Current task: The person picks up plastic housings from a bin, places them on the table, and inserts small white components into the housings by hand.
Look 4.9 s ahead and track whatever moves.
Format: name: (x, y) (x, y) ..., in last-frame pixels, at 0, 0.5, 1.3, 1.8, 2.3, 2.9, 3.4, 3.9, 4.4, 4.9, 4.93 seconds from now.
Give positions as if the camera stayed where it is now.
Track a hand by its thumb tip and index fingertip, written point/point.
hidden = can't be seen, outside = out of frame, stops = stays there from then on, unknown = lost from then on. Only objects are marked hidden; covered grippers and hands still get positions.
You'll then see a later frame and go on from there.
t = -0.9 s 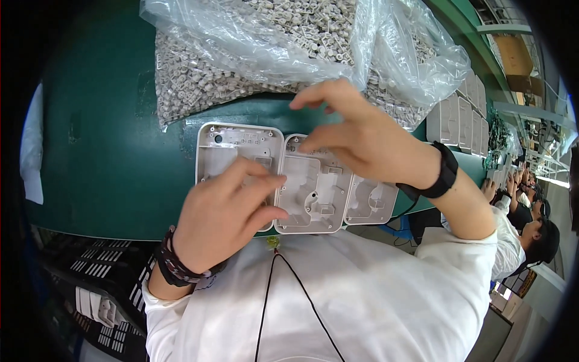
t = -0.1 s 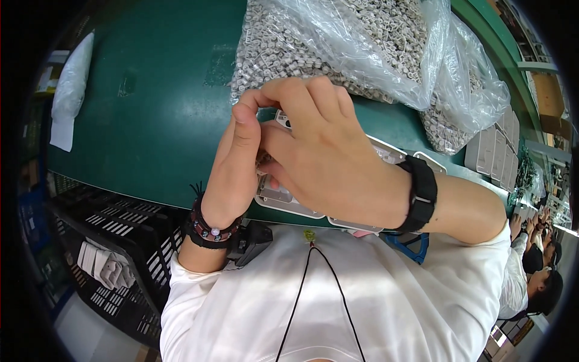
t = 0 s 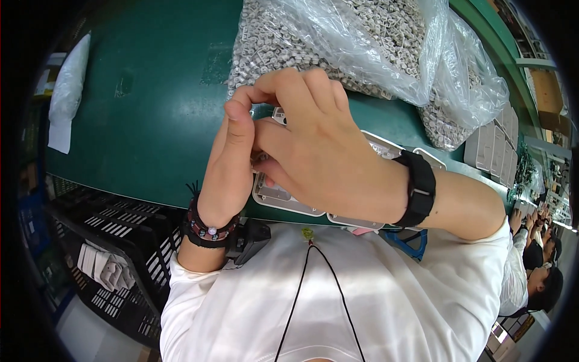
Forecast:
white plastic housing: (286, 186) (286, 186) (300, 163) (303, 169) (300, 166) (351, 184) (457, 198) (472, 199) stops
white plastic housing: (378, 154) (378, 154) (378, 154) (378, 154) (372, 175) (418, 193) (477, 203) (489, 207) stops
white plastic housing: (432, 161) (432, 161) (432, 161) (432, 161) (416, 181) (461, 194) (495, 210) stops
left hand: (223, 93)/(280, 99) (279, 133)/(281, 114) (272, 151)/(265, 126) (272, 157)/(268, 134) (271, 161)/(262, 143) (324, 196)/(314, 159) (451, 212)/(433, 177) (506, 171)/(505, 155) (506, 104)/(487, 74) (112, 296)/(103, 296) (110, 293)/(99, 295)
right hand: (270, 158)/(268, 139) (294, 137)/(273, 122) (306, 121)/(309, 115) (308, 132)/(301, 123) (420, 193)/(419, 175) (414, 214)/(432, 199) (455, 211)/(478, 204) (472, 223)/(485, 221) (448, 198)/(449, 190) (294, 217)/(274, 191) (289, 215)/(268, 190)

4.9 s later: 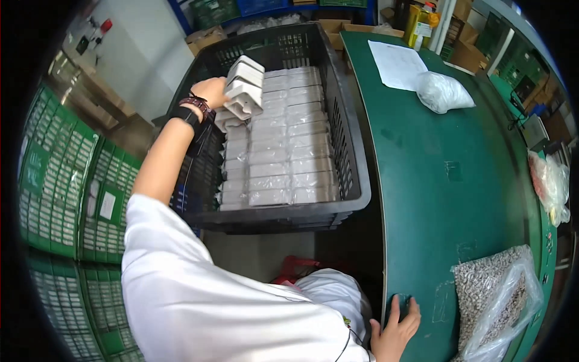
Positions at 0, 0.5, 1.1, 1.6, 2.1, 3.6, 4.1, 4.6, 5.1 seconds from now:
white plastic housing: (244, 100) (246, 102) (274, 105) (495, 106) (446, 320) outside outside stops
white plastic housing: hidden hidden (250, 72) (450, 223) (391, 361) outside outside hidden hidden
left hand: (229, 104)/(225, 85) (237, 110)/(234, 77) (272, 91)/(272, 80) (433, 153)/(451, 154) (404, 334)/(414, 338) (402, 361)/(428, 348) (489, 142)/(485, 120) (235, 94)/(223, 69) (239, 93)/(234, 69)

